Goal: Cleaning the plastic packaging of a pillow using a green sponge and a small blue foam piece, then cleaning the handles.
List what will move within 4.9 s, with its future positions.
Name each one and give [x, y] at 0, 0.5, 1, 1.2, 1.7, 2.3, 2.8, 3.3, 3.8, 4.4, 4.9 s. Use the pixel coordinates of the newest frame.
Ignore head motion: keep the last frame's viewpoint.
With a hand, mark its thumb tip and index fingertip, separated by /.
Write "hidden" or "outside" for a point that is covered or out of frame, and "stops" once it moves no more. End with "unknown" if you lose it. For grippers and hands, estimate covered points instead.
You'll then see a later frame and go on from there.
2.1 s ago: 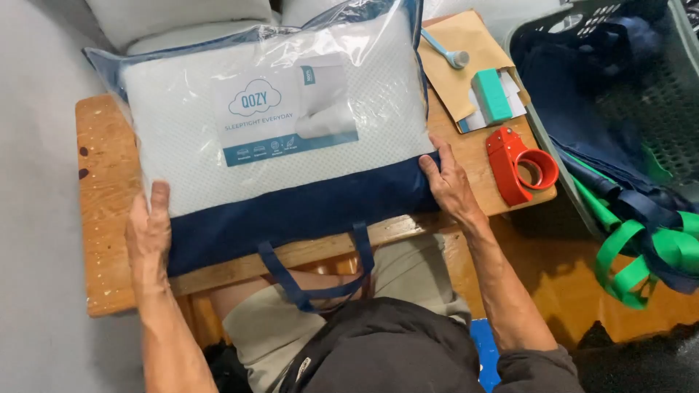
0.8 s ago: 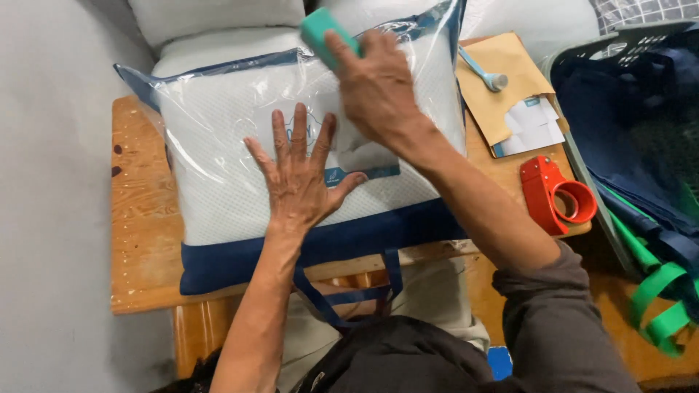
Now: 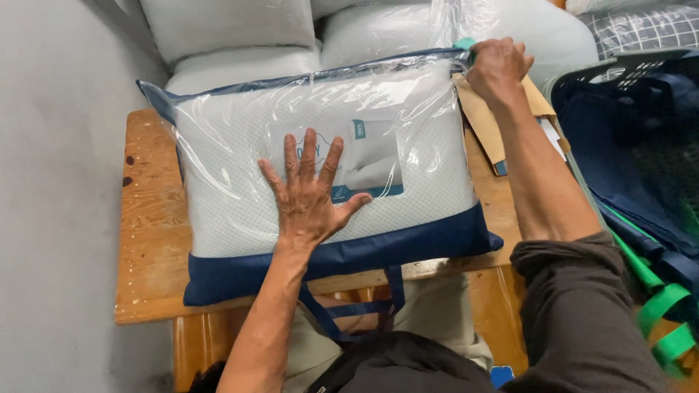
green scrub brush: [466, 50] [341, 136] [427, 62] [436, 67] [375, 75] [432, 81] [462, 118] [434, 48] [391, 83] [453, 104] [390, 108]
left hand: [372, 198]/[339, 141] [364, 193]/[335, 135] [371, 182]/[337, 126] [371, 181]/[339, 125] [374, 184]/[307, 115] [367, 174]/[302, 115] [363, 176]/[317, 117] [363, 181]/[318, 122] [354, 184]/[315, 108] [346, 187]/[308, 116] [326, 176]/[297, 116]
right hand: [479, 63]/[469, 60] [359, 169]/[339, 132] [441, 80]/[433, 57] [441, 83]/[443, 62] [378, 111]/[380, 70] [432, 105]/[437, 78] [468, 133]/[462, 103] [438, 68]/[444, 49] [386, 120]/[395, 73] [447, 118]/[457, 101] [387, 141]/[392, 103]

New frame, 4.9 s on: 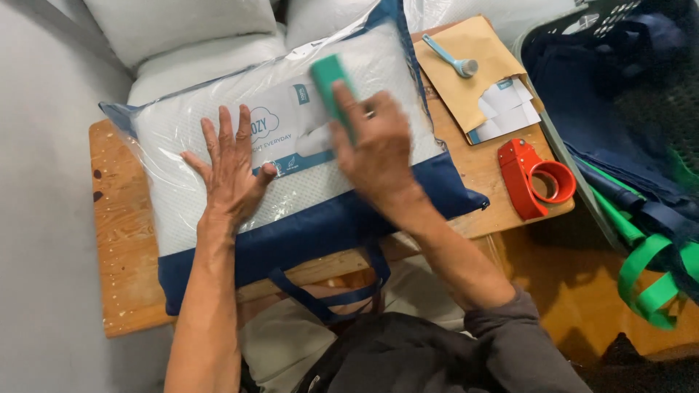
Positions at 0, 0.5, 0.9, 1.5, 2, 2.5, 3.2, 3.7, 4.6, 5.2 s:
green scrub brush: [332, 87] [408, 88] [432, 87] [378, 111] [431, 127] [444, 140] [444, 140] [444, 140] [280, 188] [421, 122]
left hand: [277, 167]/[244, 107] [295, 165]/[243, 106] [288, 166]/[243, 109] [300, 169]/[242, 106] [303, 171]/[245, 109] [296, 171]/[239, 110] [296, 170]/[239, 110] [298, 171]/[242, 111] [303, 212]/[259, 138] [312, 226]/[262, 138]
right hand: [338, 123]/[334, 82] [403, 110]/[413, 86] [421, 108]/[441, 80] [379, 138]/[380, 107] [428, 140]/[435, 123] [574, 341]/[573, 344] [531, 381]/[518, 384] [453, 153]/[456, 163] [293, 203]/[285, 185] [423, 135]/[425, 131]

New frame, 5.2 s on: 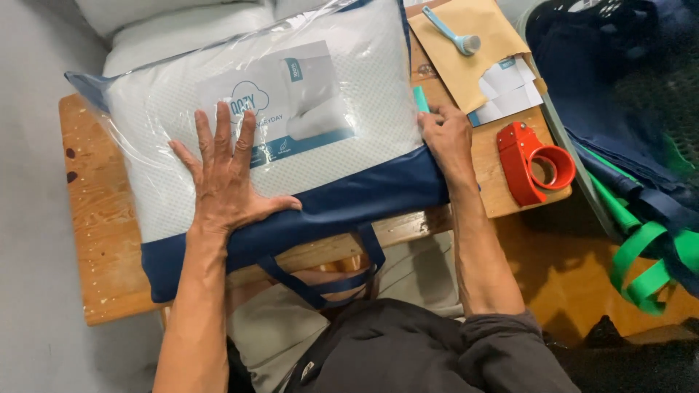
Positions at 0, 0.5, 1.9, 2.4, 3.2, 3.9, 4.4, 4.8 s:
green scrub brush: [421, 102] [322, 140] [310, 195] [398, 169] [446, 154] [481, 161] [302, 211] [342, 212]
left hand: [304, 211]/[250, 115] [299, 214]/[246, 115] [310, 235]/[275, 142] [311, 234]/[276, 148] [314, 231]/[279, 154] [313, 233]/[276, 150] [299, 237]/[272, 149] [305, 238]/[273, 148]
right hand: [422, 115]/[423, 112] [325, 170]/[335, 132] [314, 211]/[338, 173] [392, 182]/[417, 157] [442, 158]/[450, 162] [475, 170]/[506, 140] [316, 218]/[320, 193] [334, 224]/[357, 200]

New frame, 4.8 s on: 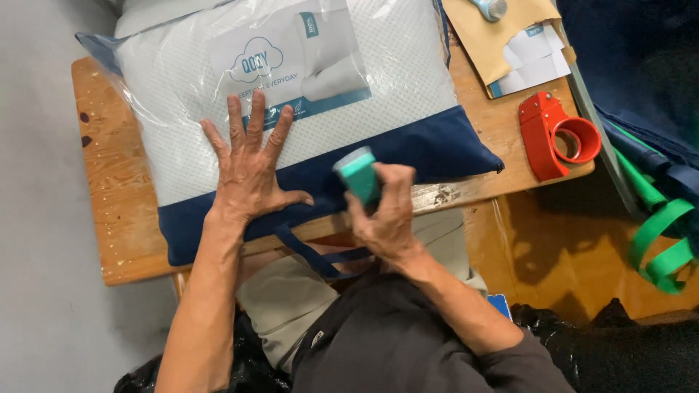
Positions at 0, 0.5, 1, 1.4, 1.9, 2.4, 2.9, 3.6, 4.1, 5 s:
green scrub brush: [359, 175] [437, 165] [378, 157] [452, 151] [487, 145] [462, 132] [462, 147] [480, 152] [375, 179] [488, 149]
left hand: [318, 207]/[289, 111] [307, 196]/[293, 108] [319, 196]/[289, 115] [324, 198]/[291, 113] [317, 195]/[292, 118] [320, 200]/[294, 118] [316, 197]/[292, 114] [330, 203]/[290, 175] [312, 195]/[301, 220] [311, 212]/[313, 215]
right hand: [349, 193]/[373, 167] [430, 180]/[451, 162] [373, 168]/[381, 153] [433, 163]/[480, 138] [483, 152]/[505, 120] [465, 143]/[467, 114] [450, 162]/[487, 132] [458, 167]/[519, 140] [367, 199]/[396, 160] [467, 160]/[507, 144]

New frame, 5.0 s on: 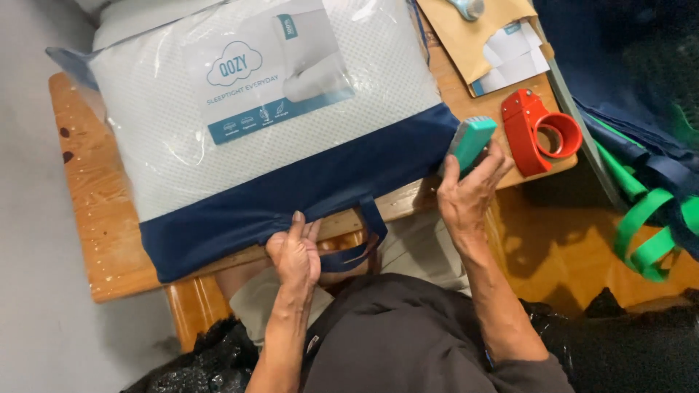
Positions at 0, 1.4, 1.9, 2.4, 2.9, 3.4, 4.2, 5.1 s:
green scrub brush: [470, 145] [219, 96] [131, 152] [318, 114] [118, 164] [195, 130] [134, 181] [167, 186]
left hand: [300, 216]/[302, 219] [248, 116]/[195, 87] [128, 160]/[125, 155] [333, 134]/[302, 103] [132, 175]/[104, 169] [232, 145]/[168, 131] [138, 194]/[124, 186] [196, 192]/[142, 186]
right hand: [450, 157]/[488, 140] [324, 73]/[310, 54] [317, 72]/[306, 61] [327, 61]/[310, 51] [325, 66]/[306, 39] [327, 62]/[311, 37] stops

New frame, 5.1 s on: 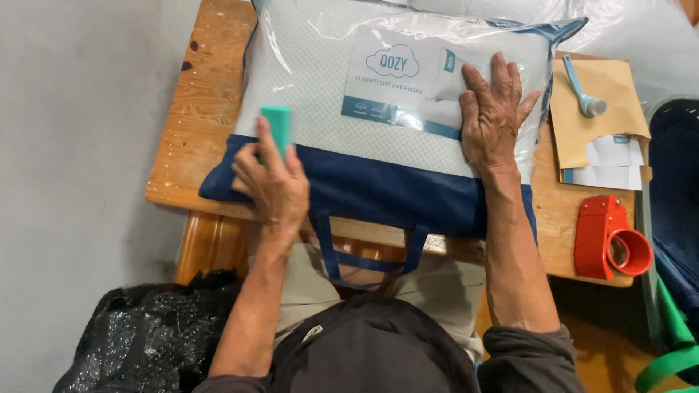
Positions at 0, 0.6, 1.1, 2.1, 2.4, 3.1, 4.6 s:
green scrub brush: [275, 131] [271, 148] [264, 164] [228, 171] [276, 137] [237, 138] [300, 13]
left hand: [291, 148]/[259, 121] [291, 164]/[251, 142] [284, 173]/[244, 159] [248, 182]/[201, 169] [293, 152]/[259, 127] [234, 150]/[227, 126] [309, 37]/outside

